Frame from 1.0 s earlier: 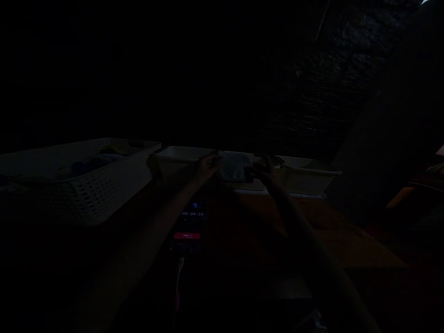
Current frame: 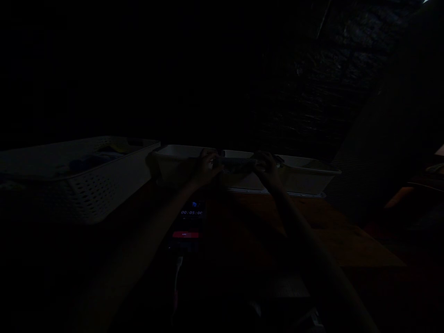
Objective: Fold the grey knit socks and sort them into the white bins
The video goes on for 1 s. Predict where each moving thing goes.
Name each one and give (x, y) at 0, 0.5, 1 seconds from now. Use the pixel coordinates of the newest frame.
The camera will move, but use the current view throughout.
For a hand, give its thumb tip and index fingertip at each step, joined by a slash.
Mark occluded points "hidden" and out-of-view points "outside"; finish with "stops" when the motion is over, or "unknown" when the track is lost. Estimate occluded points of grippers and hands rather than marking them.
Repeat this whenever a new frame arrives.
right hand: (252, 166)/(254, 157) (243, 172)/(244, 164) (242, 178)/(243, 172)

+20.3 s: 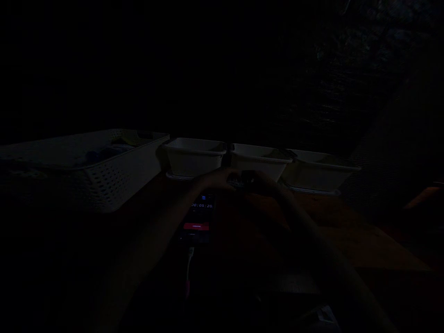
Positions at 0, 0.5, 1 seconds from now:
grey knit sock: (237, 181) (236, 191) (241, 196)
left hand: (235, 191)/(241, 179) (233, 203)/(238, 197) (232, 201)/(235, 198)

